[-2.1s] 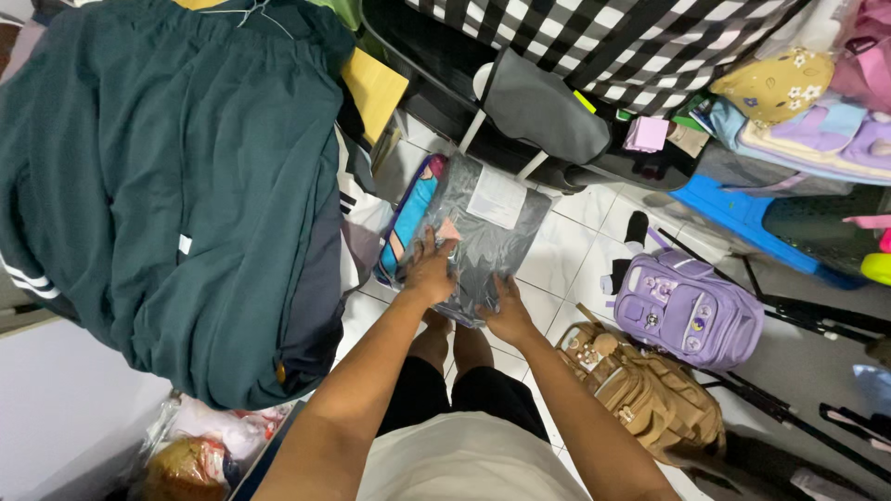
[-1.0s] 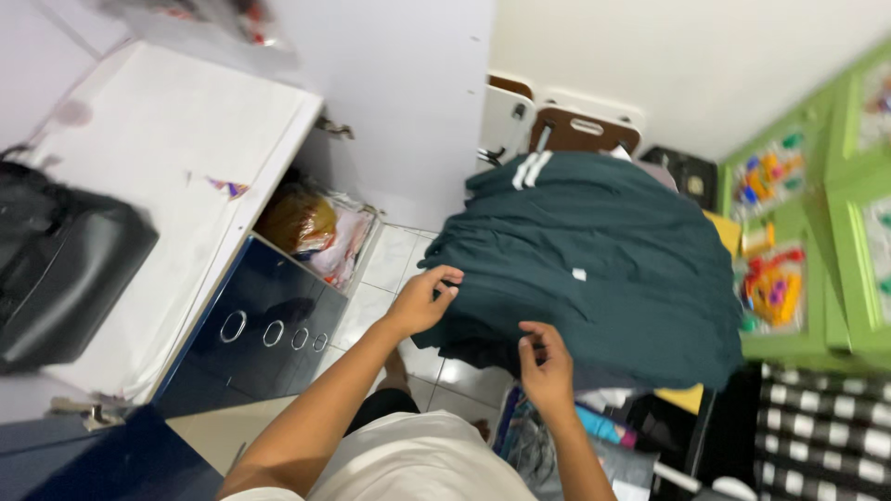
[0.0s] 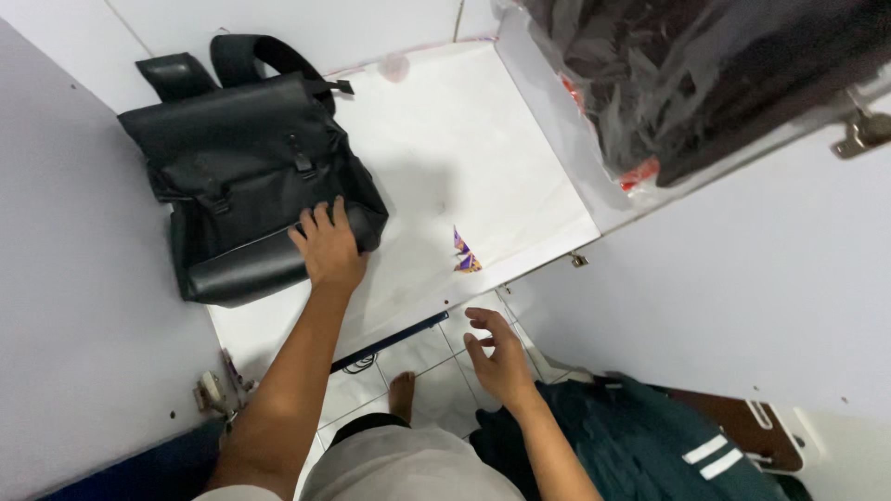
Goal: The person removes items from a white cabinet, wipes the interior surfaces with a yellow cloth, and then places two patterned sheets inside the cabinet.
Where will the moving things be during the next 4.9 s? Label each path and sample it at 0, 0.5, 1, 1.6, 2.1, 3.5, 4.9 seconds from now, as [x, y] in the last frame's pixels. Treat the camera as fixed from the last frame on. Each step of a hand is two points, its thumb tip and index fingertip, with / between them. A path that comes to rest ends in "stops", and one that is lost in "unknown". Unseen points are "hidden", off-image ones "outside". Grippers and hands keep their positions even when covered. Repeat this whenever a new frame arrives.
black leather backpack: [258, 188] [309, 212] [303, 217] [331, 190] [603, 319] outside outside
left hand: [366, 252]/[337, 197] [391, 254]/[381, 229] [260, 212]/[204, 210] [263, 169]/[256, 163] [515, 218]/[513, 205] outside outside
right hand: [467, 335]/[466, 312] [435, 249]/[436, 242] [388, 246]/[400, 247] [433, 287]/[435, 260] [566, 425]/[578, 413] outside outside

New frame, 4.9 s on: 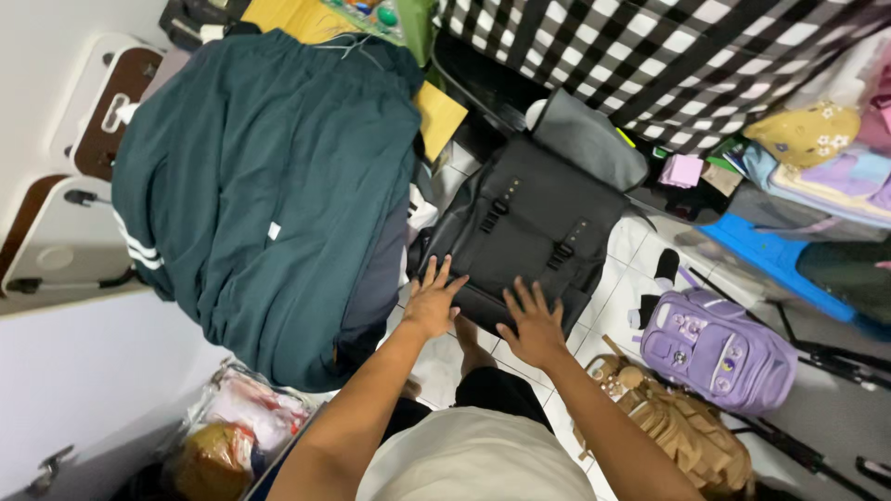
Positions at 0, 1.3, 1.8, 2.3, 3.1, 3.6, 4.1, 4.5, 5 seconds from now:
left hand: [457, 313]/[465, 279] [213, 495]/[194, 488] outside outside outside outside outside outside unknown
right hand: [503, 329]/[514, 288] [303, 461]/[281, 443] outside outside outside outside outside outside unknown

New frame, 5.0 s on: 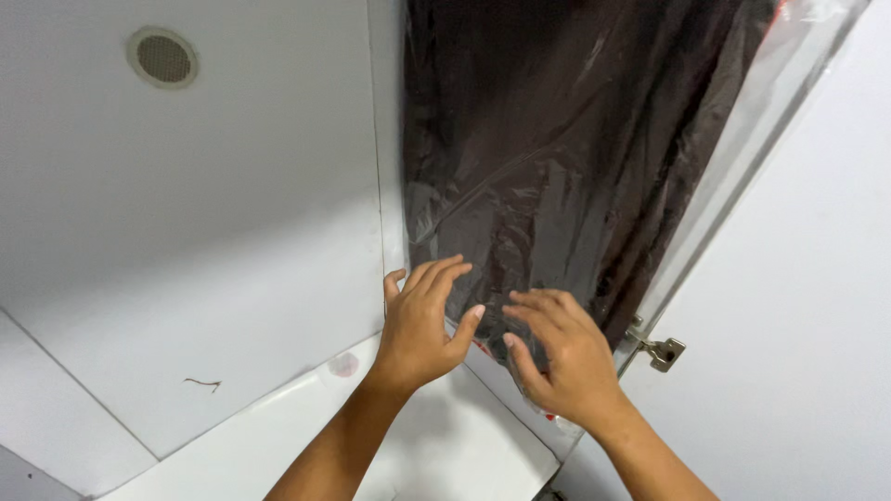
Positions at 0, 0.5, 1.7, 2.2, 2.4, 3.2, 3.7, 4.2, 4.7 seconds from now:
brown jacket in plastic cover: [564, 153] [564, 153] [589, 54] [562, 70] [569, 67] [724, 90] [775, 192] outside hidden
left hand: [479, 309]/[466, 265] [565, 139]/[554, 77] outside outside outside outside [505, 46]/[497, 41] outside outside
right hand: [507, 338]/[509, 309] [705, 61]/[729, 3] outside outside outside outside outside unknown

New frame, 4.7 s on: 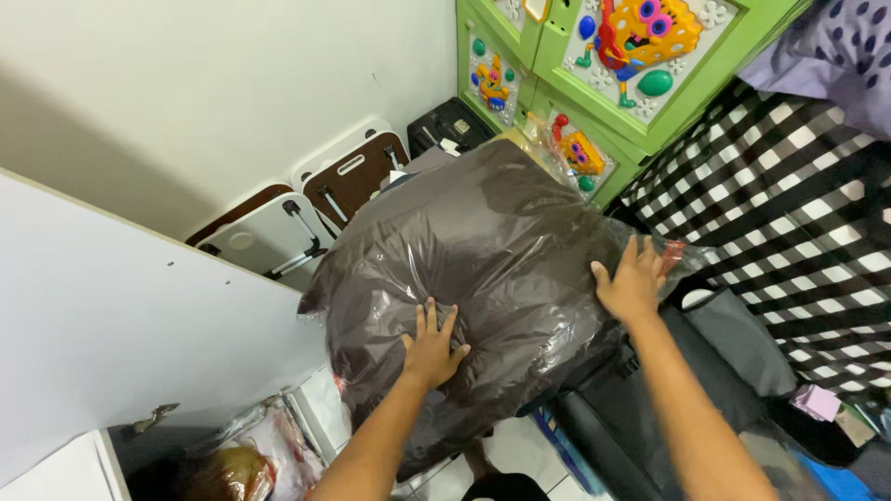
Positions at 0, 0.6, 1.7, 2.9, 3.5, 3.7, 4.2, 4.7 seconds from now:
brown jacket in plastic cover: [473, 292] [422, 319] stops
yellow and grey cloth: [741, 341] [741, 341] [741, 341] [741, 341] [661, 434] [607, 486] outside outside
left hand: [467, 350]/[453, 305] [481, 374]/[466, 335] [501, 438]/[512, 411] [564, 394]/[560, 366] [565, 363]/[572, 354] [531, 385]/[549, 387] outside outside
right hand: [593, 265]/[633, 233] [532, 331]/[535, 298] [556, 425]/[553, 413] [622, 364]/[622, 350] [610, 382]/[622, 339] [571, 403]/[563, 361] [476, 452]/[470, 460] outside

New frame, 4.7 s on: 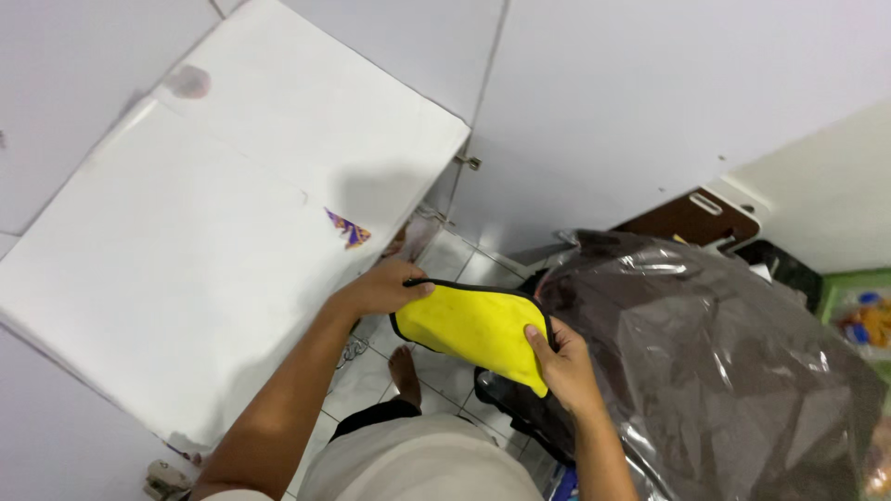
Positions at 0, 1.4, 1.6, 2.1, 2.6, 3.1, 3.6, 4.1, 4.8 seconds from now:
yellow and grey cloth: [471, 330] [277, 71] [261, 86] [212, 44] [219, 33] [306, 109] [302, 103] [314, 85] [296, 97]
white liner sheet with patterned underside: [167, 271] [167, 271] [167, 271] [167, 271] [167, 271] [167, 271] [167, 271] [167, 271] [212, 210]
left hand: [432, 287]/[426, 289] [245, 204]/[208, 195] [245, 204]/[206, 193] [241, 202]/[205, 193] [244, 199]/[206, 190] [256, 203]/[214, 193] [221, 219]/[172, 217] [211, 233]/[164, 233] [215, 229]/[177, 222]
right hand: [529, 327]/[520, 320] [276, 99]/[267, 63] [270, 113]/[256, 81] [223, 75]/[204, 44] [227, 60]/[208, 35] [313, 135]/[291, 110] [302, 129]/[290, 95] [308, 111]/[301, 76] [255, 149]/[272, 133]

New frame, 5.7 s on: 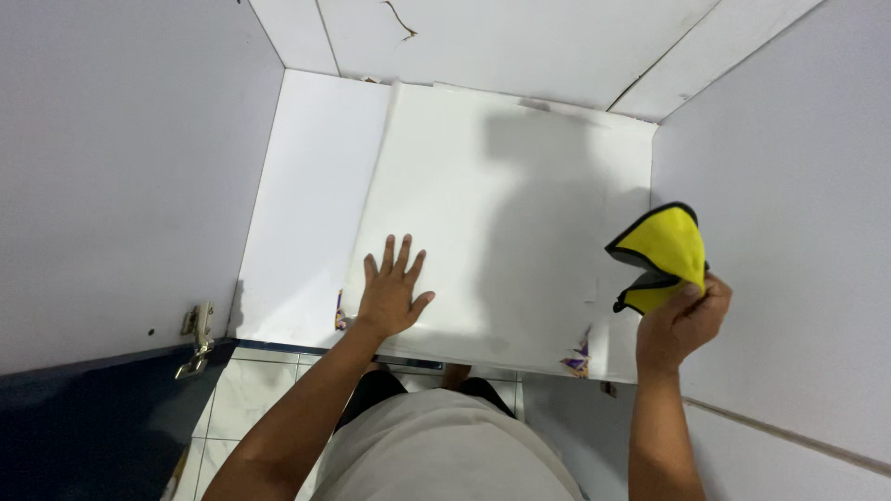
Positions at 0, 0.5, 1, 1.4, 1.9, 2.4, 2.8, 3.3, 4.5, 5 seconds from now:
yellow and grey cloth: [661, 257] [493, 248] [492, 250] [497, 258] [475, 214] [355, 126] [292, 174] [297, 244] [294, 293] [269, 267]
white liner sheet with patterned underside: [487, 230] [521, 222] [521, 222] [521, 222] [521, 222] [521, 222] [521, 222] [521, 222] [521, 222] [497, 230]
left hand: [432, 293]/[419, 251] [455, 257]/[444, 232] [466, 234]/[442, 204] [448, 218]/[440, 222] [518, 246]/[514, 203] [402, 145]/[387, 110] [333, 185]/[310, 152] [347, 250]/[322, 218] [339, 312]/[321, 279] [233, 267]/[244, 235]
right hand: [692, 285]/[688, 283] [533, 279]/[539, 253] [522, 264]/[540, 241] [551, 221]/[552, 211] [541, 253]/[565, 224] [538, 247]/[567, 217] [539, 245]/[567, 215] [540, 251]/[570, 223] [532, 248]/[560, 219] [504, 257]/[529, 226]

